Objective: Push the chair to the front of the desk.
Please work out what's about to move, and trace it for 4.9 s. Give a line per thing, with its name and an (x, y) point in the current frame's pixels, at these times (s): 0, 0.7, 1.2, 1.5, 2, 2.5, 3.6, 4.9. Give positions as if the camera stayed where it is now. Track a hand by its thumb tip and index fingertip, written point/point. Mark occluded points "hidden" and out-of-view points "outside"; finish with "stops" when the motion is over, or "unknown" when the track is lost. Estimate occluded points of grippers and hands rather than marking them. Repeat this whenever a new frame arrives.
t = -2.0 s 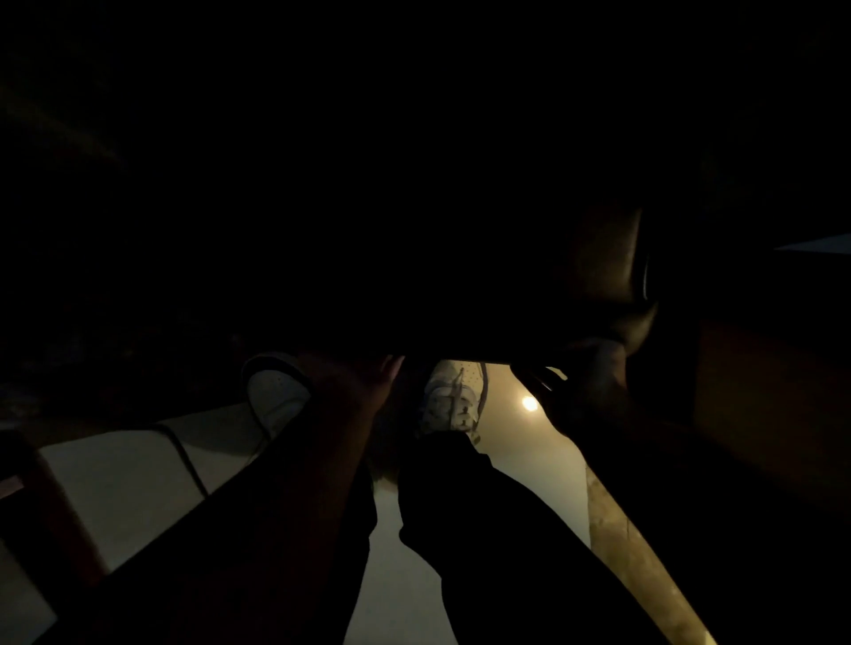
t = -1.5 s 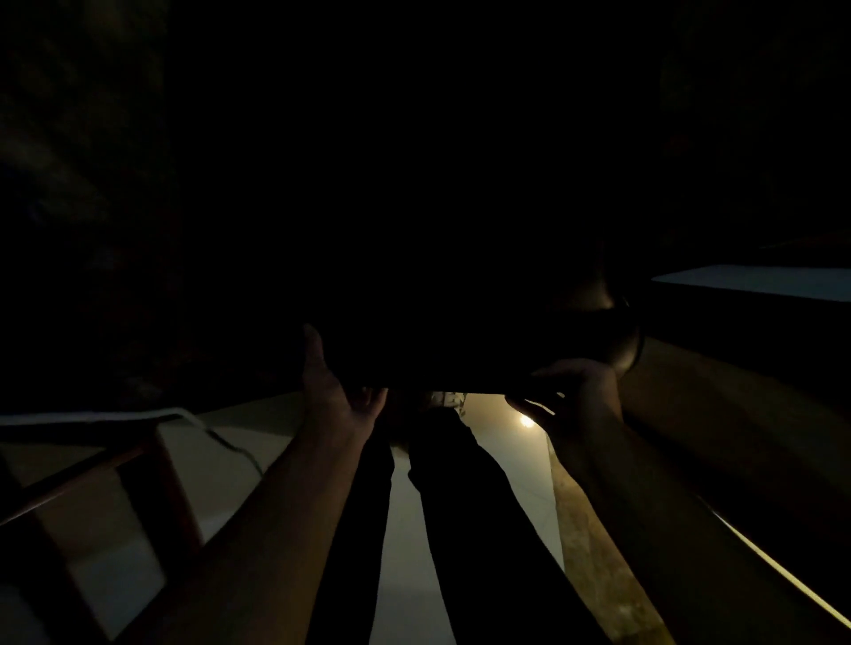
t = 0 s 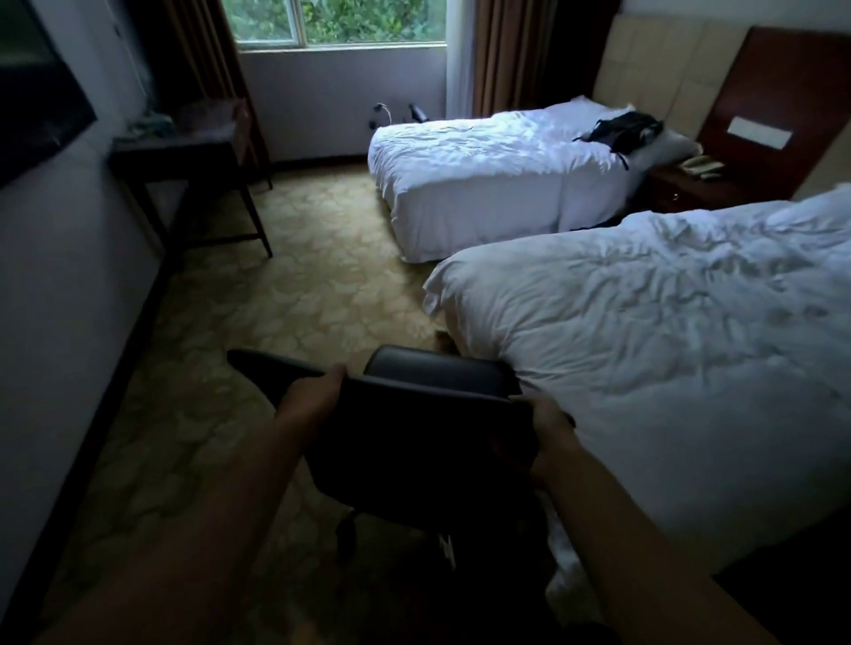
black leather office chair: (419, 432) (446, 413) (434, 474) (458, 528) (474, 516) (411, 424) (261, 288) (199, 178)
left hand: (345, 362)/(329, 394) (348, 379)/(353, 376) (368, 441)/(375, 445) (393, 501)/(401, 508) (409, 465)/(401, 502) (385, 384)/(374, 412) (207, 256)/(204, 273) (185, 152)/(182, 164)
right hand: (501, 400)/(497, 408) (479, 378)/(485, 407) (496, 434)/(503, 442) (536, 477)/(542, 492) (535, 450)/(557, 474) (488, 362)/(500, 383) (287, 259)/(295, 274) (230, 152)/(238, 166)

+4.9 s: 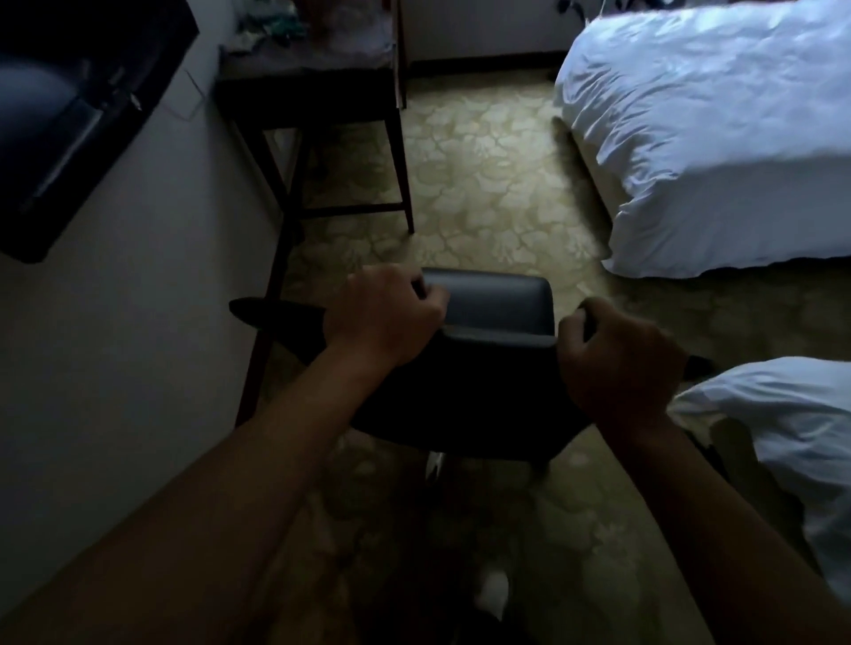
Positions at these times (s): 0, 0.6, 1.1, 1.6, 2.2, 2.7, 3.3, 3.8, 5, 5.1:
black leather office chair: (472, 366) (439, 210) (356, 160) (376, 119) (443, 47) (484, 16) outside outside outside outside
left hand: (440, 278)/(419, 300) (400, 151)/(389, 175) (339, 116)/(332, 135) (375, 63)/(370, 83) (439, 2)/(430, 24) outside/(521, 2) outside outside outside outside
right hand: (581, 301)/(580, 330) (509, 174)/(512, 196) (426, 164)/(417, 182) (451, 88)/(454, 114) (509, 16)/(510, 36) outside outside outside outside outside

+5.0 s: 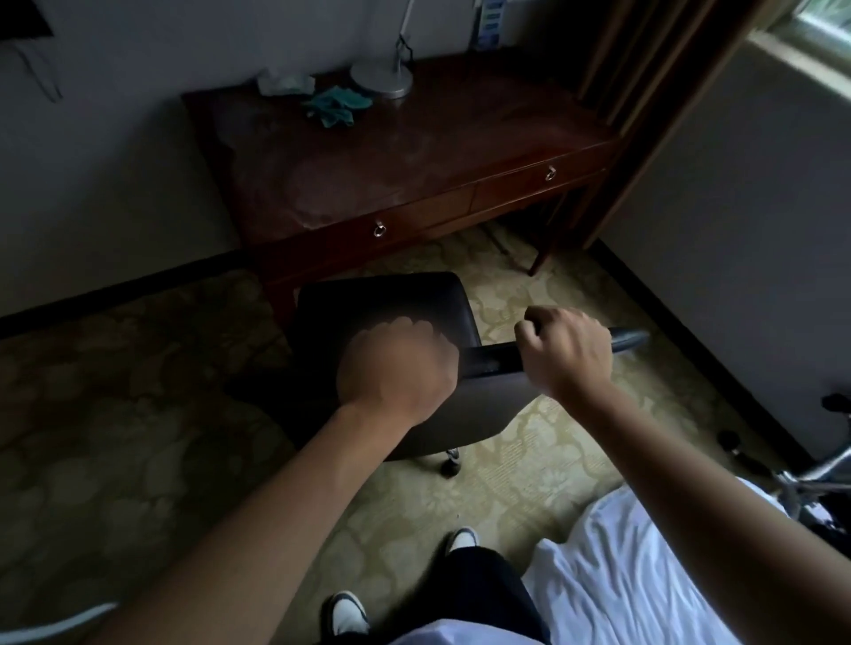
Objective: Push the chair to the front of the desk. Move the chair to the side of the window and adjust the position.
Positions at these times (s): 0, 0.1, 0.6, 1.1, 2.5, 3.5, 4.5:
black leather office chair: (419, 370) (427, 359) (500, 288) (513, 247) (441, 164) (431, 184) hidden
left hand: (444, 333)/(422, 357) (455, 325)/(435, 346) (503, 261)/(494, 273) (458, 215)/(462, 207) (376, 124)/(381, 118) (401, 140)/(401, 134) outside
right hand: (530, 323)/(544, 347) (537, 310)/(548, 334) (557, 241)/(561, 260) (531, 192)/(541, 209) (439, 98)/(449, 117) (457, 118)/(462, 132) outside

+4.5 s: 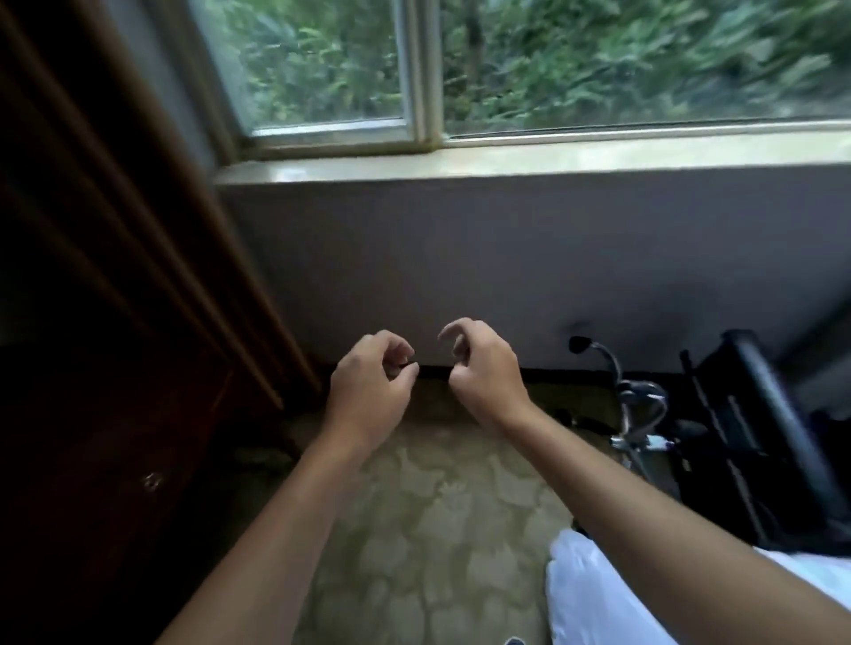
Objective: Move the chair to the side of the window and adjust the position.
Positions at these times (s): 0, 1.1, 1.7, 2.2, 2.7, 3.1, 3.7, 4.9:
black leather office chair: (738, 446) (738, 446) (751, 442) (748, 439) (730, 438) (715, 441) (663, 436) (604, 409)
left hand: (415, 367)/(411, 360) (705, 337)/(710, 331) (666, 401)/(657, 395) (657, 403)/(646, 397) (613, 407)/(608, 398) (588, 407)/(582, 398) (521, 416)/(516, 408) (460, 434)/(466, 418)
right hand: (470, 370)/(443, 342) (740, 349)/(739, 344) (687, 399)/(690, 411) (653, 399)/(654, 406) (621, 397)/(626, 405) (600, 397)/(604, 405) (539, 391)/(559, 388) (552, 381)/(570, 391)

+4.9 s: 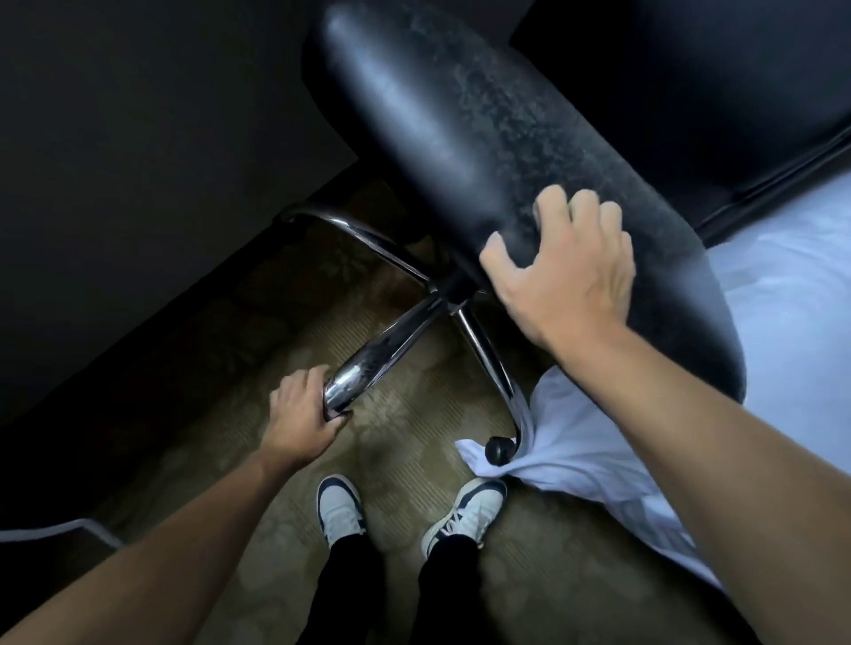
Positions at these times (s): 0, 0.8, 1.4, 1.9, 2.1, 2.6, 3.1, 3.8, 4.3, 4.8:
black leather office chair: (545, 199) (483, 265) (503, 289) (503, 289) (503, 289) (463, 377) (450, 434) (458, 452) (442, 374) (414, 335)
left hand: (349, 416)/(331, 378) (331, 393)/(324, 364) (311, 407)/(324, 403) unknown
right hand: (493, 237)/(539, 228) (353, 403)/(391, 383) (383, 482)/(368, 375) unknown

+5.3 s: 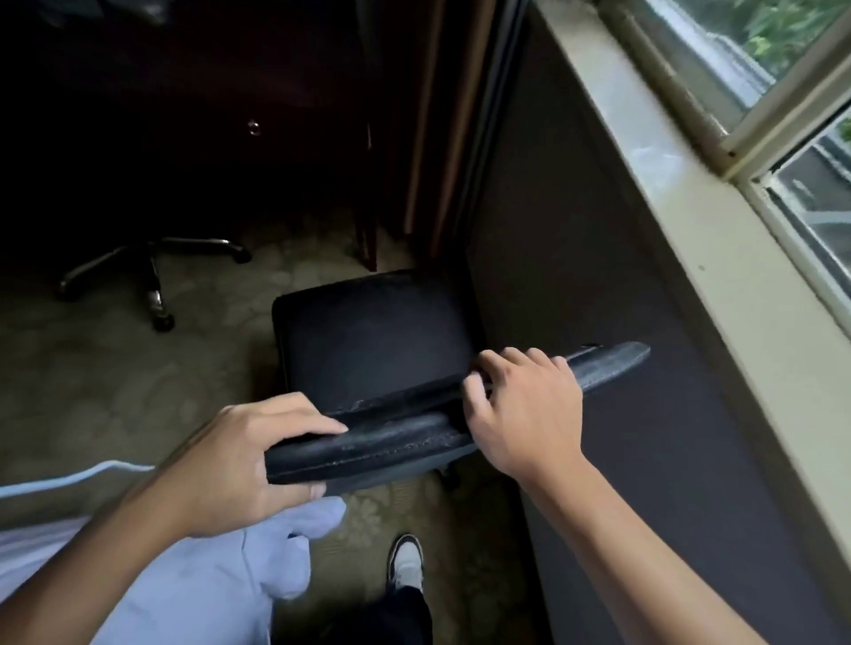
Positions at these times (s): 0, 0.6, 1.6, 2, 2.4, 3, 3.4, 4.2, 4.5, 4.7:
black leather office chair: (399, 399) (410, 396) (376, 286) (390, 300) (392, 328) (373, 317) (367, 315) (269, 264) (254, 261) (255, 257)
left hand: (327, 493)/(349, 439) (454, 463)/(402, 431) (379, 228)/(331, 240) (426, 258)/(380, 272) (466, 272)/(424, 301) (409, 271)/(366, 296) (390, 257)/(347, 286) (163, 198)/(117, 202) (129, 172)/(85, 182) (128, 161)/(83, 172)
right hand: (479, 373)/(486, 394) (515, 339)/(538, 362) (427, 155)/(449, 170) (464, 179)/(485, 191) (480, 178)/(501, 192) (450, 173)/(471, 187) (440, 169)/(458, 185) (247, 135)/(260, 151) (219, 120)/(232, 136) (211, 107)/(226, 125)

